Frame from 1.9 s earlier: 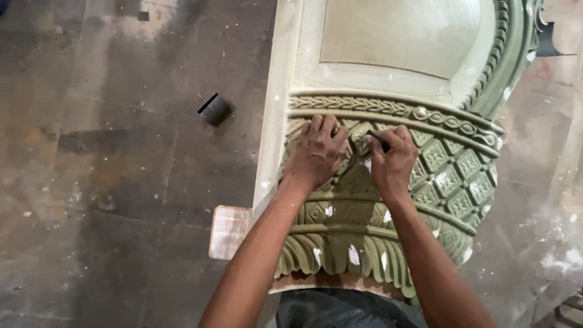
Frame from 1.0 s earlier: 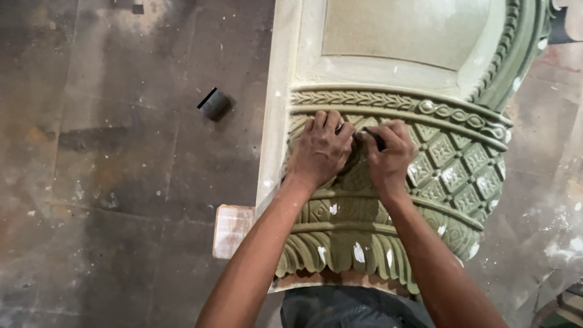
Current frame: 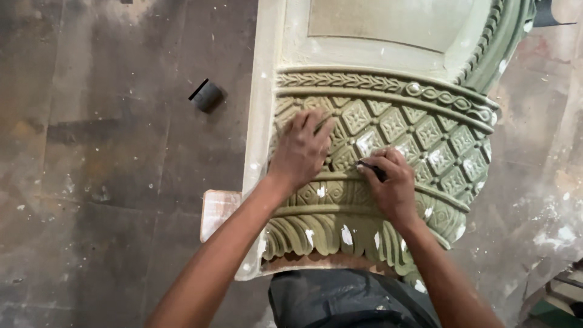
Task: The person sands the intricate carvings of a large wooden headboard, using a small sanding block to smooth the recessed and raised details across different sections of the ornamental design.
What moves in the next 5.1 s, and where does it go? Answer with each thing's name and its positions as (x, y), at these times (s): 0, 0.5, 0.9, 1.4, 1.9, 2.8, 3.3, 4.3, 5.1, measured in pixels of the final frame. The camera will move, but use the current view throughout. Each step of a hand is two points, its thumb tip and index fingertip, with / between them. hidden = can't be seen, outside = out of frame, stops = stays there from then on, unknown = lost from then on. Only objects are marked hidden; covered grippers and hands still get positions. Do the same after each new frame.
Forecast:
small folded black sandpaper: (374, 169) (368, 160) (367, 156) (364, 168) (377, 162) (368, 154) (370, 153) (357, 163) (370, 165)
left hand: (324, 139)/(328, 120) (320, 167)/(328, 140) (320, 167)/(328, 139) (317, 166)/(328, 141) (320, 165)/(328, 139) stops
right hand: (361, 168)/(367, 160) (359, 154)/(363, 149) (356, 152)/(362, 147) (361, 171)/(360, 164) (379, 163)/(378, 158) (360, 148)/(367, 149) (360, 147)/(367, 148) (348, 156)/(355, 157) (357, 160)/(361, 155)

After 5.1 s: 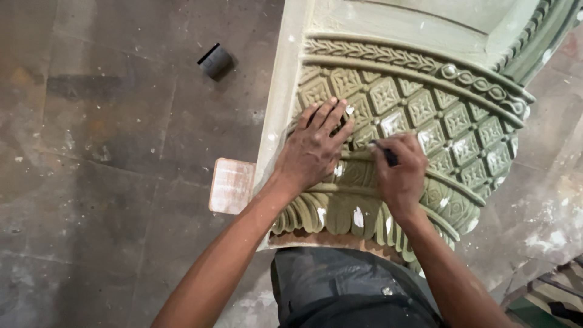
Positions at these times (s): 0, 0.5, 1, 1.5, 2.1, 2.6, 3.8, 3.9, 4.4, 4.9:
small folded black sandpaper: (387, 154) (370, 156) (386, 157) (380, 154) (382, 153) (387, 154) (381, 154) (379, 155) (385, 152) (389, 158)
right hand: (374, 148)/(379, 143) (361, 152)/(363, 145) (373, 153)/(378, 147) (370, 147)/(375, 142) (372, 145)/(378, 140) (375, 151)/(379, 143) (371, 150)/(376, 145) (371, 150)/(373, 145) (376, 149)/(381, 142) (378, 151)/(378, 142)

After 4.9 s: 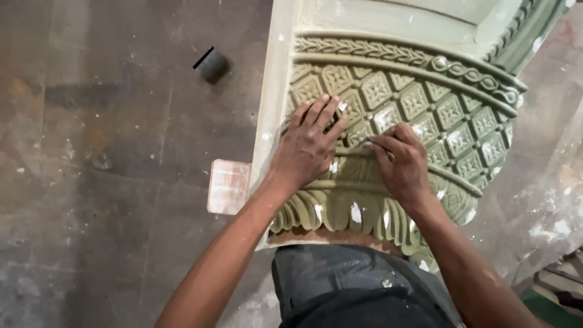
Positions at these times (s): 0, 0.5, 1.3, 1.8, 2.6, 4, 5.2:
small folded black sandpaper: (384, 151) (380, 151) (377, 145) (380, 147) (362, 143) (375, 116) (375, 127)
right hand: (373, 145)/(373, 137) (369, 146)/(373, 141) (366, 141)/(374, 138) (368, 142)/(374, 137) (361, 144)/(360, 138) (359, 112)/(364, 106) (363, 118)/(371, 120)

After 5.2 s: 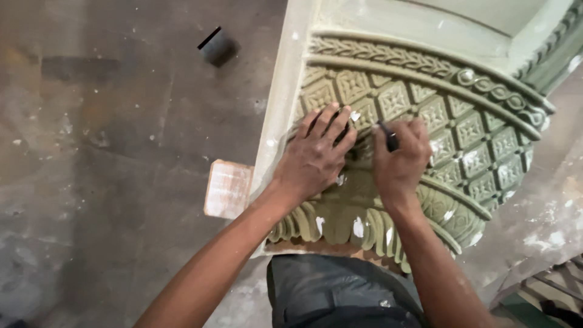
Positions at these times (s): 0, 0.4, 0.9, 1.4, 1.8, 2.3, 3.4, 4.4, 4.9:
small folded black sandpaper: (389, 138) (383, 140) (383, 142) (379, 145) (380, 144) (368, 151) (362, 132) (365, 157) (342, 117)
left hand: (339, 157)/(350, 130) (337, 158)/(348, 129) (340, 156)/(348, 129) (340, 155)/(348, 128) (334, 152)/(343, 129) (336, 150)/(341, 122) (331, 145)/(340, 121) (376, 158)/(379, 139) (334, 123)/(348, 107)
right hand: (377, 127)/(386, 130) (372, 129)/(379, 133) (372, 134)/(381, 135) (369, 135)/(375, 133) (367, 135)/(377, 138) (359, 141)/(363, 136) (355, 122)/(358, 118) (382, 147)/(366, 138) (392, 102)/(412, 81)

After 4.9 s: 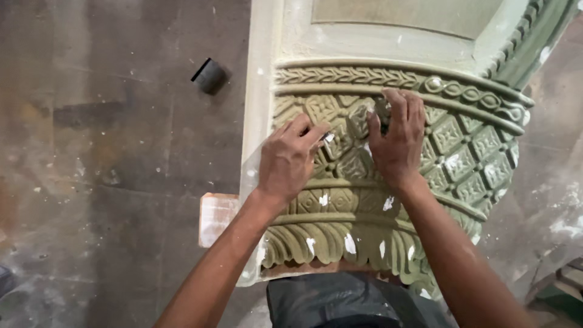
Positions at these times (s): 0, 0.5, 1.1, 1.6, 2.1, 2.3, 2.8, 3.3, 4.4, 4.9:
left hand: (315, 144)/(326, 128) (311, 150)/(326, 133) (305, 149)/(323, 140) (310, 142)/(333, 129) (325, 140)/(331, 132) (313, 148)/(324, 140) (320, 149)/(329, 143) (326, 143)/(319, 145) (313, 153)/(317, 149) (317, 150)/(317, 150)

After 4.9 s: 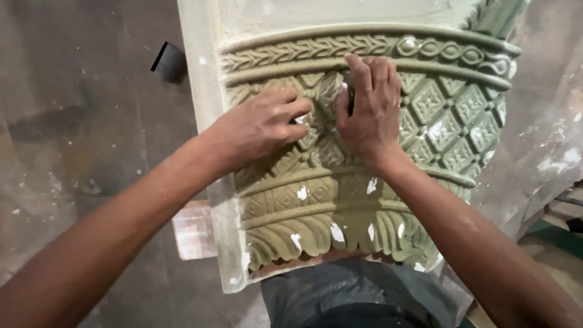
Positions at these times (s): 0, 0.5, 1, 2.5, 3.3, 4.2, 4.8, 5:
small folded black sandpaper: hidden hidden hidden hidden hidden hidden (314, 156) (331, 172)
left hand: (287, 132)/(287, 132) (286, 134)/(283, 131) (292, 132)/(288, 134) (290, 133)/(286, 135) (276, 133)/(280, 132) (292, 139)/(291, 138) (305, 155)/(307, 147) (319, 165)/(336, 165)
right hand: (345, 90)/(351, 56) (345, 91)/(352, 57) (347, 90)/(353, 56) (348, 92)/(355, 59) (352, 92)/(361, 60) (349, 91)/(358, 57) (330, 173)/(315, 150) (346, 165)/(331, 159)

